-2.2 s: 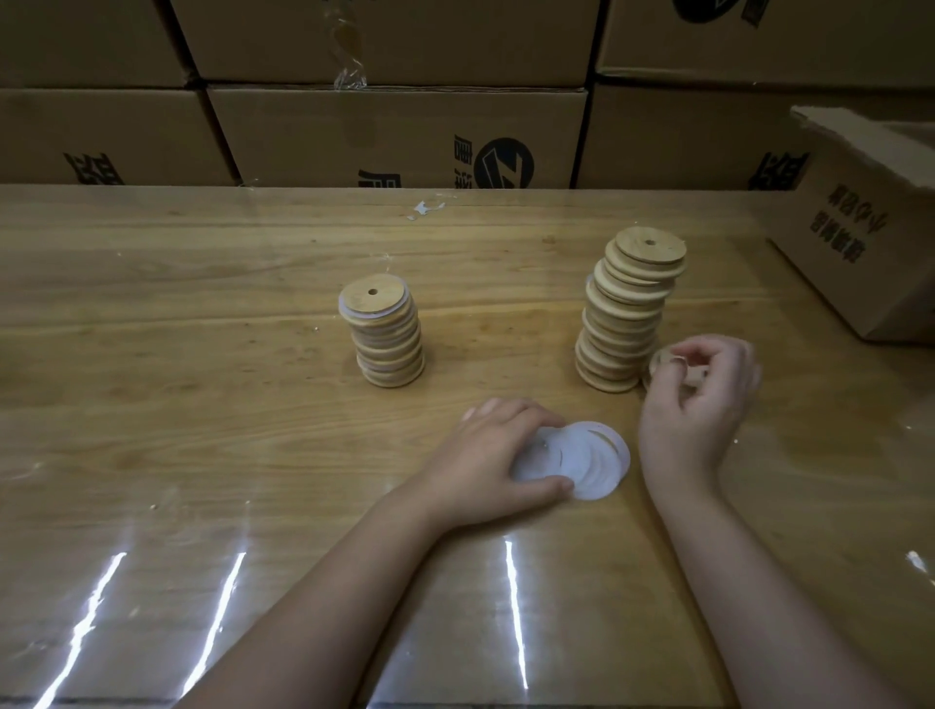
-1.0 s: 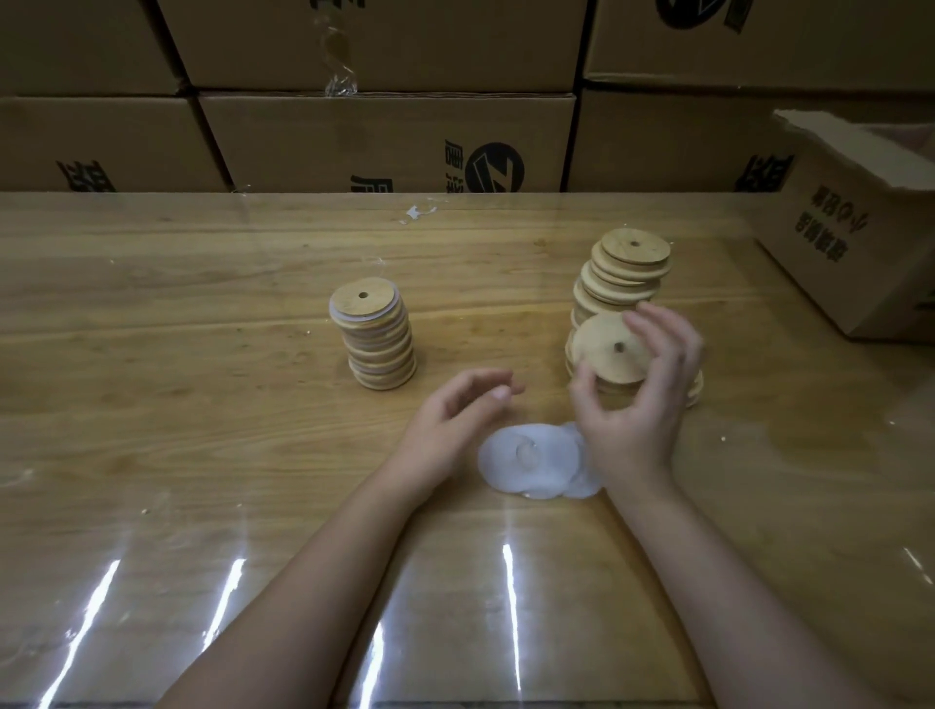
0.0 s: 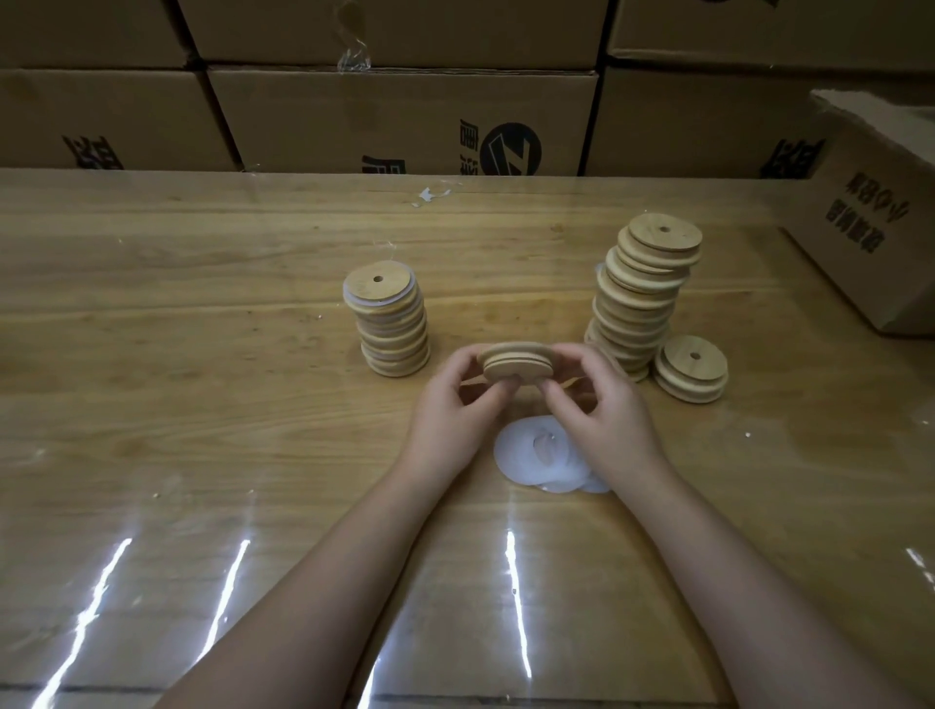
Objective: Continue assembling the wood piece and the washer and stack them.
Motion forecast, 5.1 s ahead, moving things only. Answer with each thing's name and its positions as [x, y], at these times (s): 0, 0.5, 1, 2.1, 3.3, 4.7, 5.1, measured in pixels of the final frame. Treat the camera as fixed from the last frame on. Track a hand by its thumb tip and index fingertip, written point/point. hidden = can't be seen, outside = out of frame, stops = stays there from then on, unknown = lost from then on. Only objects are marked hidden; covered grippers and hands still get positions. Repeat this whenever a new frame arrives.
round wooden lid with hole: [517, 363] [493, 344] [455, 329] [517, 371] [530, 384] stops
translucent white ring washer: hidden hidden [530, 449] [534, 403] [530, 391] stops
left hand: [512, 382]/[511, 353] [498, 367]/[484, 351] [449, 335]/[456, 332] [510, 381]/[503, 352] [509, 375]/[509, 374] [499, 368]/[502, 369] [500, 370]/[503, 374]
right hand: [541, 381]/[540, 353] [543, 382]/[536, 362] [522, 422]/[523, 418] [546, 378]/[542, 376] [551, 368]/[551, 370] stops

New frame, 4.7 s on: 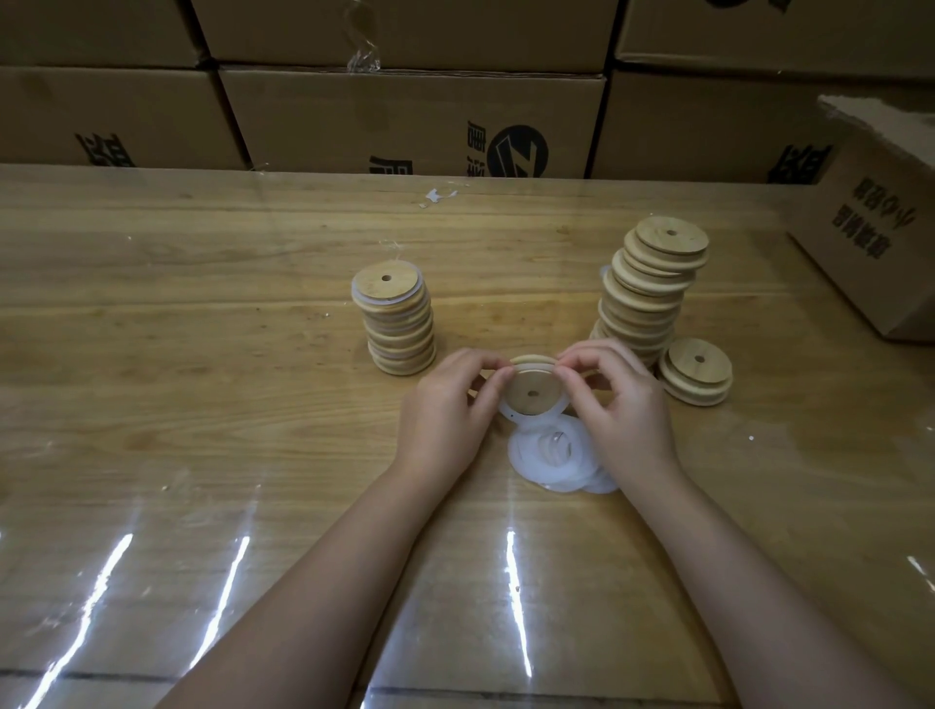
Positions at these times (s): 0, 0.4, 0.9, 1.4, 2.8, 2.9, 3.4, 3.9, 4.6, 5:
round wooden lid with hole: [533, 384] [533, 383] [518, 384] [520, 390] [523, 387] [522, 387] [523, 385] [521, 390] [511, 386] [511, 386]
translucent white ring washer: [533, 395] [533, 393] [520, 394] [524, 402] [523, 388] [522, 388] [523, 390] [521, 400] [513, 390] [512, 389]
left hand: [505, 368]/[507, 368] [506, 369]/[509, 374] [523, 381]/[515, 350] [512, 372]/[522, 347] [488, 370]/[491, 377] [489, 371]/[490, 379] [493, 372]/[492, 377] [510, 375]/[517, 343] [492, 372]/[516, 359] [496, 369]/[522, 356]
right hand: [561, 367]/[559, 371] [562, 369]/[558, 371] [547, 382]/[546, 382] [547, 383]/[541, 379] [556, 377]/[550, 375] [557, 378]/[550, 374] [556, 376]/[551, 375] [547, 384]/[541, 382] [549, 391]/[546, 389] [548, 396]/[550, 391]

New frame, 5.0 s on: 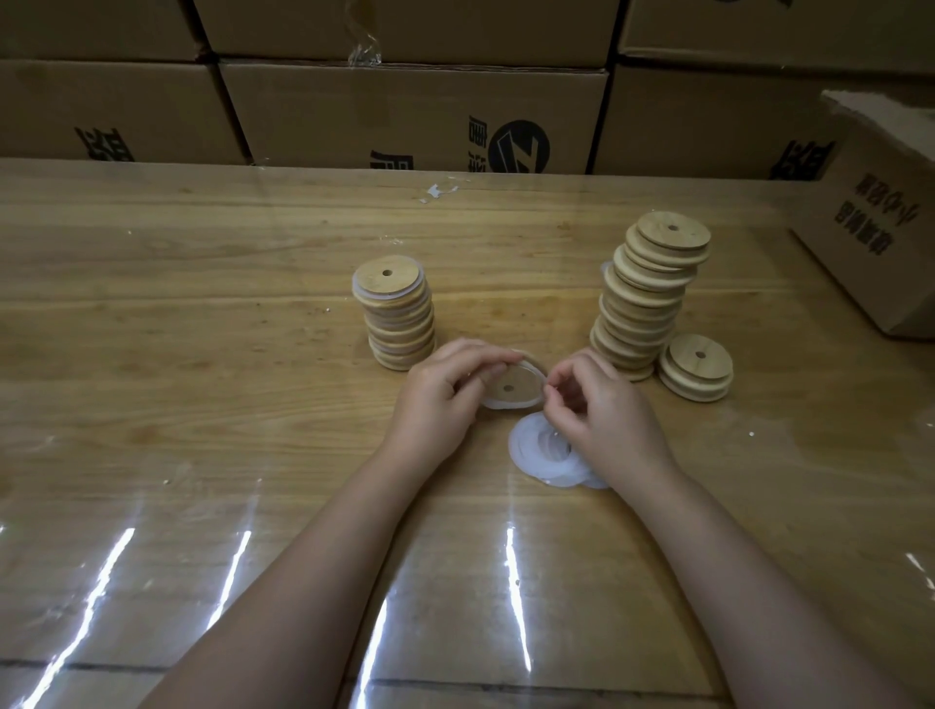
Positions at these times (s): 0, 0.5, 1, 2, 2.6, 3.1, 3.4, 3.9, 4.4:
left hand: [497, 364]/[522, 352] [514, 383]/[507, 368] [522, 383]/[522, 355] [510, 374]/[511, 351] [504, 372]/[505, 347] [517, 384]/[524, 350] [517, 380]/[521, 351] stops

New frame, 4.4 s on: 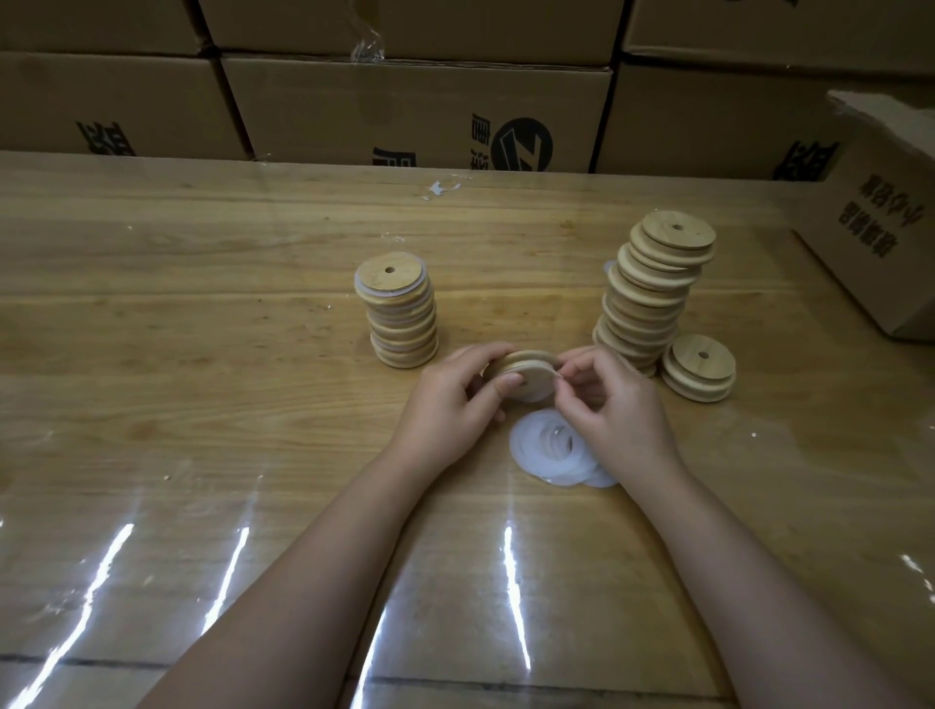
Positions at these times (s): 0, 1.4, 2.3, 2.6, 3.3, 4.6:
left hand: [515, 375]/[519, 351] [519, 378]/[519, 356] [509, 373]/[510, 357] [500, 362]/[510, 355] [502, 364]/[513, 356] [486, 350]/[495, 343]
right hand: [556, 385]/[560, 377] [556, 386]/[557, 375] [558, 380]/[555, 380] [559, 379]/[554, 374] [559, 380]/[555, 376] [519, 407]/[527, 351]

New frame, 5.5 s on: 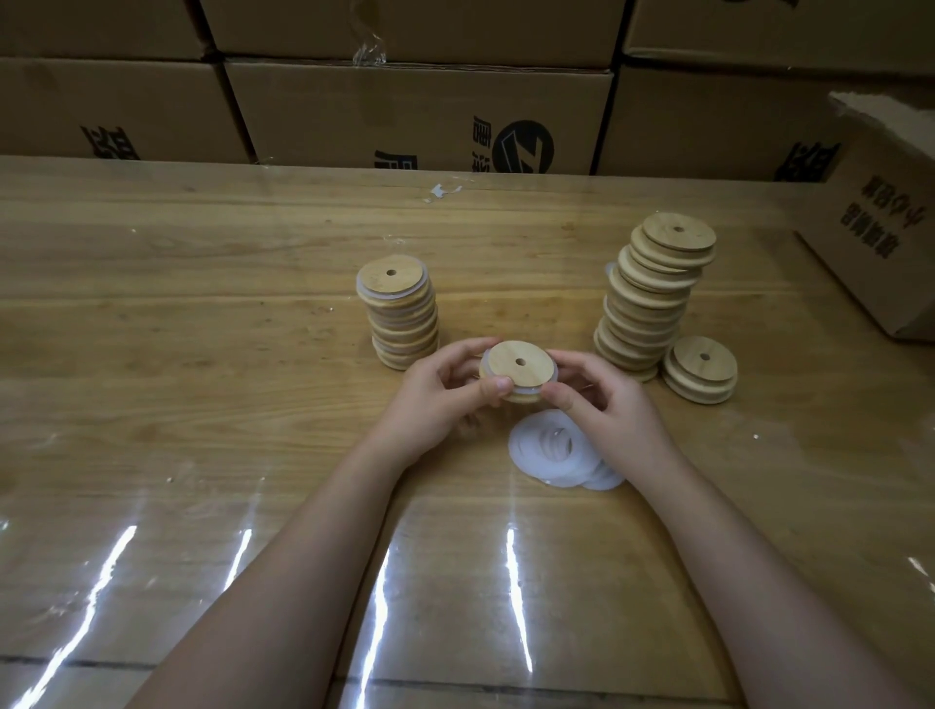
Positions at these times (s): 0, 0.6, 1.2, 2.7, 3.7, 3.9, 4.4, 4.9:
round wooden lid with hole: [519, 370] [426, 275] [385, 268] [392, 262] stops
translucent white ring washer: [519, 370] [426, 278] [385, 270] [392, 264] stops
round wooden lid with hole: [703, 361] [703, 361] [703, 361] [685, 360] [731, 340] [599, 353] [525, 344] [516, 364]
left hand: [509, 383]/[507, 341] [454, 314]/[390, 250] [397, 293]/[339, 258] [536, 412]/[548, 415] [537, 400]/[547, 396] [499, 347]/[515, 348] [506, 369]/[505, 352] [519, 385]/[522, 362]
right hand: [540, 386]/[537, 353] [558, 368]/[556, 336] [546, 376]/[539, 356] [659, 378]/[686, 334] [701, 350]/[793, 299] [578, 378]/[617, 306] [544, 382]/[556, 330] [547, 382]/[541, 355]

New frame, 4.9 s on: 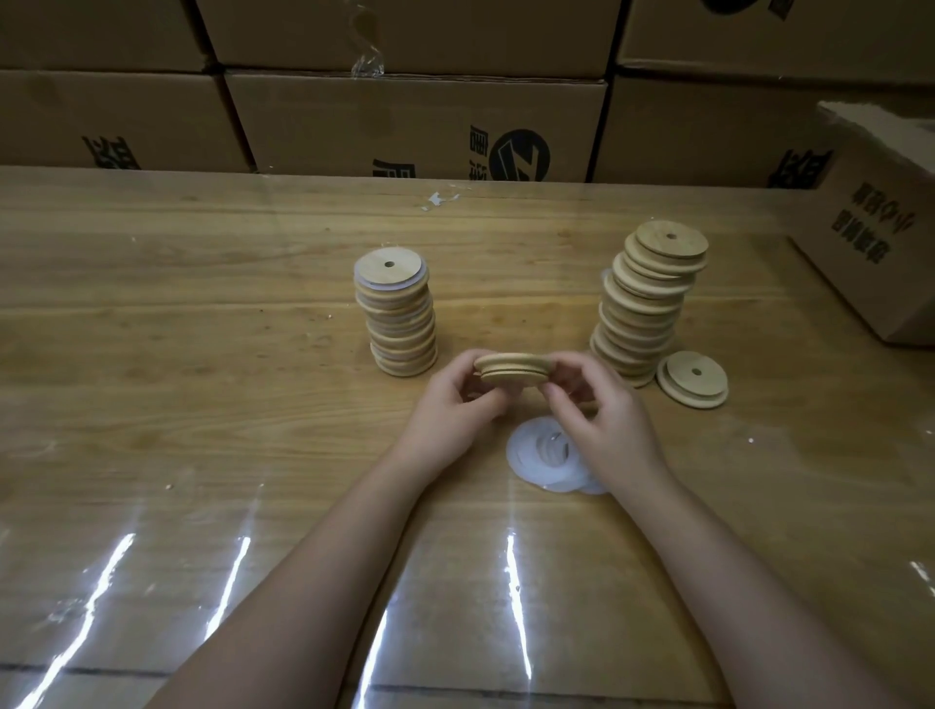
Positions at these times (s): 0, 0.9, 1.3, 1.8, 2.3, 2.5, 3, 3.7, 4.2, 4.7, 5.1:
round wooden lid with hole: [513, 370] [502, 349] [526, 380] [531, 387] [531, 390] [531, 391] [528, 390] [521, 387] stops
translucent white ring washer: hidden [535, 428] [532, 402] [533, 397] [533, 399] [533, 399] [531, 400] [522, 396] stops
left hand: [516, 390]/[518, 368] [490, 358]/[492, 336] [520, 384]/[524, 359] [524, 384]/[520, 386] [512, 378]/[513, 375] [510, 375]/[511, 374] [503, 372]/[502, 379] [490, 374]/[487, 382] [492, 370]/[492, 355] [508, 378]/[513, 355] [503, 378]/[506, 355]
right hand: [544, 387]/[538, 361] [545, 404]/[537, 402] [553, 382]/[553, 381] [557, 379]/[556, 377] [558, 376]/[557, 378] [561, 377]/[560, 379] [560, 381]/[559, 383] [555, 390]/[555, 393] stops

